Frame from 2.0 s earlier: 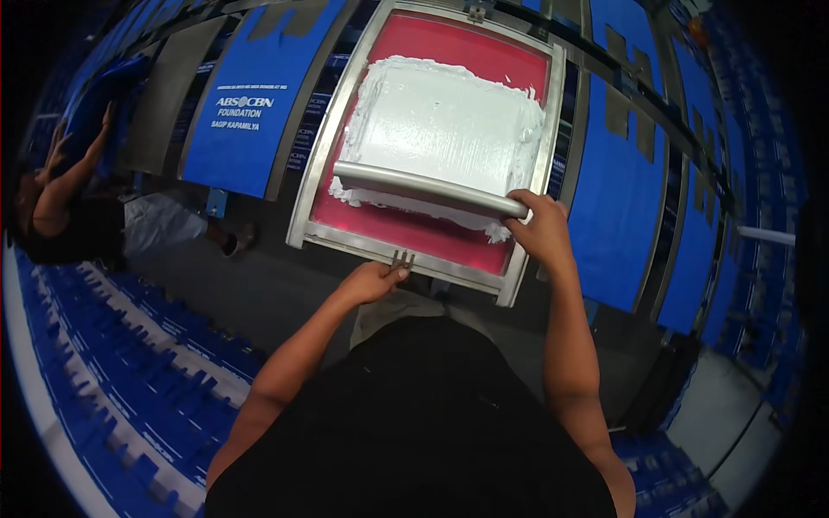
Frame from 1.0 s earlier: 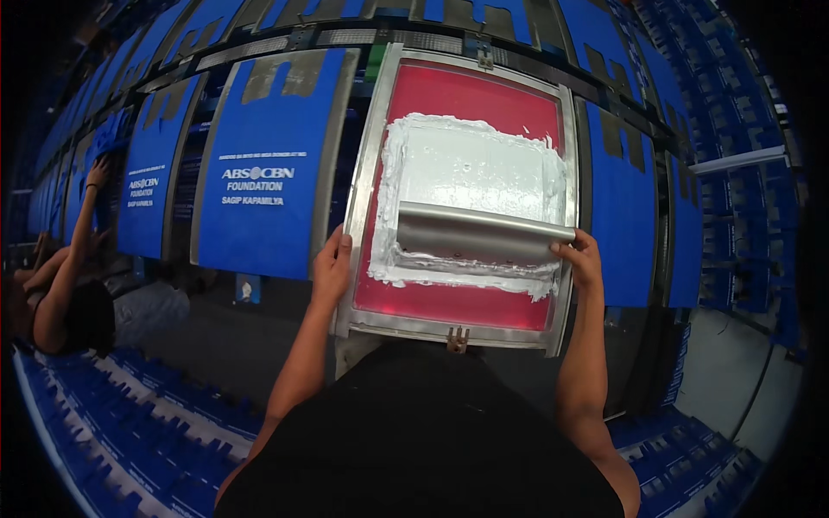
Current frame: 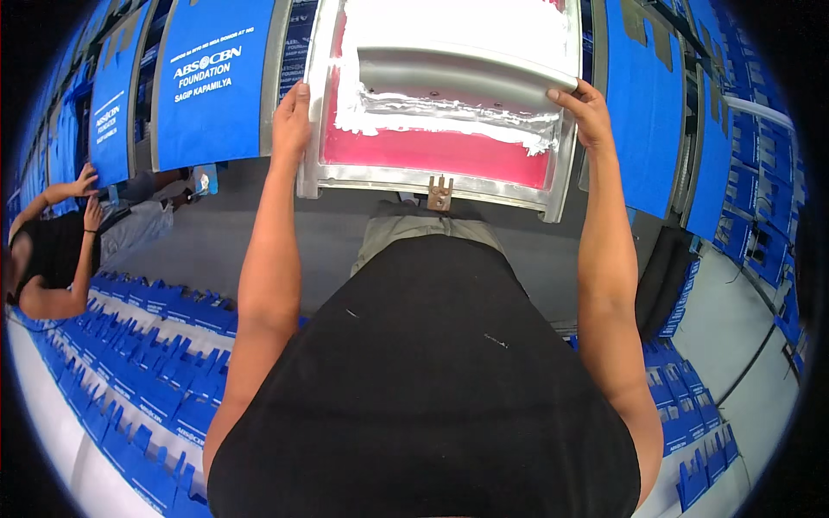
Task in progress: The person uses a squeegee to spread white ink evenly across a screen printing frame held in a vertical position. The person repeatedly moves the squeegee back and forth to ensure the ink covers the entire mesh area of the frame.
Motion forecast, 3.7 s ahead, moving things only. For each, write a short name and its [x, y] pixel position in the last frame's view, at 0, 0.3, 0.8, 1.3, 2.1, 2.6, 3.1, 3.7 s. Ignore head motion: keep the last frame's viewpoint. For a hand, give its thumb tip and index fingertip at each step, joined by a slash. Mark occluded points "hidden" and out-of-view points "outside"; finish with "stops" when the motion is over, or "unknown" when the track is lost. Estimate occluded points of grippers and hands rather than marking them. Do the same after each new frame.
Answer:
aluminum screen printing frame with red mesh: [451, 71] [449, 60] [452, 47] stops
metal-handled squeegee: [464, 74] [466, 74] [453, 134] [447, 58] [462, 3] [452, 51] [451, 116] [452, 101]
left hand: [305, 86]/[306, 83] [311, 86]/[307, 81] [370, 131]/[377, 112] [373, 68]/[382, 47] outside [380, 57]/[382, 40] [372, 122]/[383, 102] [372, 103]/[381, 82]
right hand: [549, 93]/[551, 79] [552, 94]/[552, 79] [538, 163]/[525, 135] [526, 86]/[513, 65] [535, 25]/[523, 10] [529, 78]/[515, 57] [530, 141]/[515, 122] [533, 119]/[517, 94]

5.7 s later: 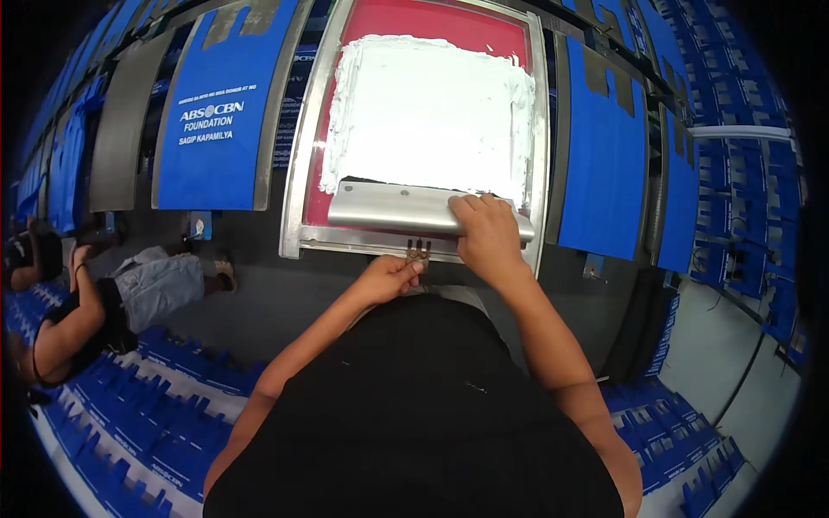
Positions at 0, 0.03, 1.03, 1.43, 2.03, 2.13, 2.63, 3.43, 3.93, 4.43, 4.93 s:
aluminum screen printing frame with red mesh: [427, 119] [428, 118] [558, 149] [599, 175] [594, 187] [593, 188] [590, 173] stops
metal-handled squeegee: [427, 210] [429, 207] [564, 186] [604, 200] [601, 189] [601, 191] [598, 228] [611, 211] [605, 248] [611, 230] [616, 166]
left hand: [422, 265]/[414, 285] [421, 264]/[412, 284] [434, 176]/[418, 164] [530, 196]/[517, 184] [531, 183]/[513, 175] [532, 183]/[514, 175] [584, 228]/[579, 198] [577, 210]/[586, 196] [568, 249]/[581, 231] [573, 226]/[578, 210] [589, 167]/[582, 146]
right hand: [473, 229]/[456, 205] [472, 224]/[459, 200] [620, 208]/[617, 195] [648, 217]/[646, 205] [644, 210]/[641, 198] [644, 211]/[641, 200] [645, 239]/[644, 226] [640, 224]/[636, 211] [633, 255]/[629, 238] [643, 230]/[634, 217] [648, 188]/[640, 173]

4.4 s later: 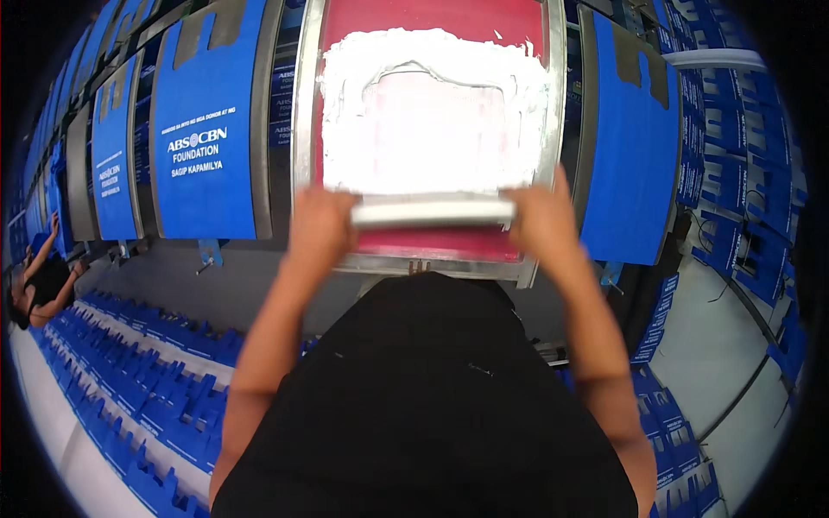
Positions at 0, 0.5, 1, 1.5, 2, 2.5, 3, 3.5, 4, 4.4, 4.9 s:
aluminum screen printing frame with red mesh: [431, 126] [431, 126] [431, 126] [431, 126] [431, 126] [436, 125] [435, 109] [434, 123] stops
metal-handled squeegee: [434, 211] [440, 110] [442, 64] [439, 92] [434, 25] [431, 42] [428, 213] [425, 211] [431, 210] [435, 231] [431, 83]
left hand: [353, 215]/[356, 192] [370, 127]/[359, 102] [378, 79]/[370, 61] [366, 101]/[367, 87] [388, 238]/[373, 238] [429, 293]/[426, 308] [428, 275]/[424, 288] [426, 278]/[425, 287] [431, 283]/[430, 289] [387, 282]/[380, 255] [358, 100]/[364, 77]
right hand: [522, 206]/[505, 185] [530, 135]/[514, 112] [526, 97]/[516, 75] [521, 120]/[510, 100] [523, 46]/[512, 25] [494, 62]/[471, 37] [490, 228]/[484, 202] [517, 227]/[512, 204] [522, 227]/[517, 202] [513, 245]/[502, 221] [513, 105]/[502, 89]

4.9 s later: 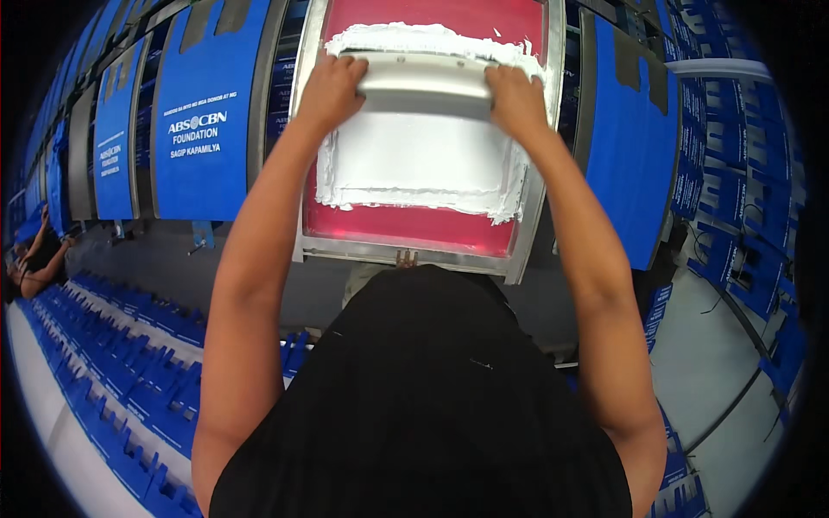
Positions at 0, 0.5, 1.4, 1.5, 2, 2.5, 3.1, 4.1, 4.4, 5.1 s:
aluminum screen printing frame with red mesh: [427, 119] [427, 119] [427, 119] [427, 119] [427, 119] [427, 119] [426, 121] [421, 106] [426, 116] [205, 136]
metal-handled squeegee: [425, 76] [421, 217] [425, 145] [434, 74] [427, 152] [423, 13] [420, 30] [431, 137] [454, 139] [212, 158]
left hand: [353, 91]/[360, 70] [348, 231]/[350, 216] [351, 152]/[354, 135] [364, 84]/[359, 70] [348, 155]/[354, 141] [354, 94]/[335, 81] [415, 282]/[412, 295] [293, 185]/[284, 180] [299, 192]/[291, 175] [149, 202]/[154, 193]
right hand: [506, 100]/[495, 84] [501, 241]/[488, 218] [507, 168]/[493, 142] [508, 103]/[498, 82] [506, 173]/[494, 148] [524, 41]/[511, 24] [480, 46]/[459, 25] [510, 165]/[514, 149] [530, 166]/[534, 149] [248, 160]/[263, 142]

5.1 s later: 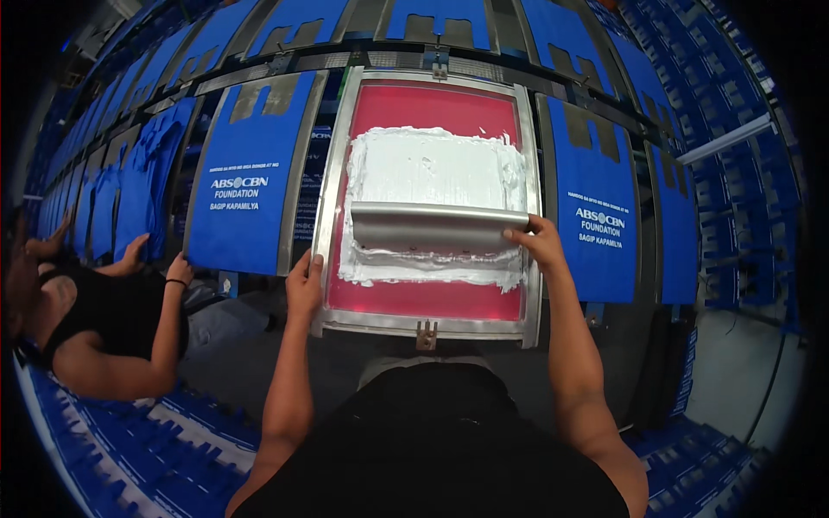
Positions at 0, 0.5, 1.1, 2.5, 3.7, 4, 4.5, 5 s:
aluminum screen printing frame with red mesh: [434, 205] [423, 212] [426, 216] [429, 187] stops
metal-handled squeegee: [442, 228] [432, 220] [436, 216] [427, 228] [428, 280] [430, 153] [431, 209] [428, 261]
left hand: [318, 257]/[316, 249] [315, 246]/[314, 242] [320, 242]/[315, 236] [365, 241]/[370, 221] [366, 286]/[373, 270] [378, 165]/[375, 153] [371, 217]/[375, 202] [369, 257]/[375, 242]
right hand: [507, 235]/[510, 225] [500, 223]/[503, 211] [500, 224]/[503, 211] [496, 241]/[486, 226] [494, 288]/[485, 272] [489, 173]/[481, 161] [494, 223]/[485, 210] [496, 264]/[484, 249]

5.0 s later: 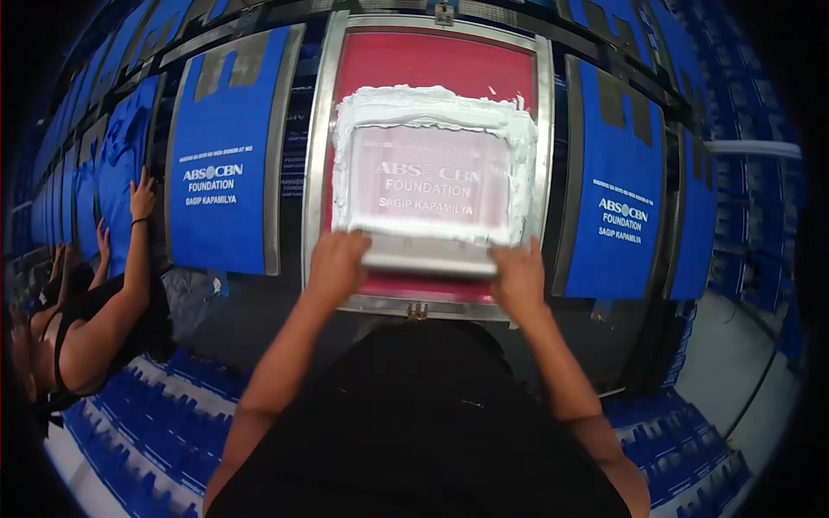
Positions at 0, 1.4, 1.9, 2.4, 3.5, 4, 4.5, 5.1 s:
aluminum screen printing frame with red mesh: [431, 168] [426, 180] [446, 186] [474, 195] [698, 256] [695, 246] [694, 249] [704, 246]
metal-handled squeegee: [429, 256] [421, 245] [427, 231] [457, 230] [689, 269] [686, 251] [686, 253] [697, 282]
left hand: [363, 252]/[369, 235] [428, 320]/[427, 337] [384, 298]/[368, 301] [293, 243]/[285, 229] [654, 268]/[640, 254] [657, 258]/[643, 247] [659, 258]/[643, 246] [686, 285]/[690, 271]
right hand: [505, 260]/[493, 243] [476, 262]/[456, 237] [501, 245]/[509, 222] [528, 238]/[535, 228] [710, 283]/[710, 274] [710, 262]/[708, 252] [709, 264]/[707, 253] [709, 286]/[708, 276]

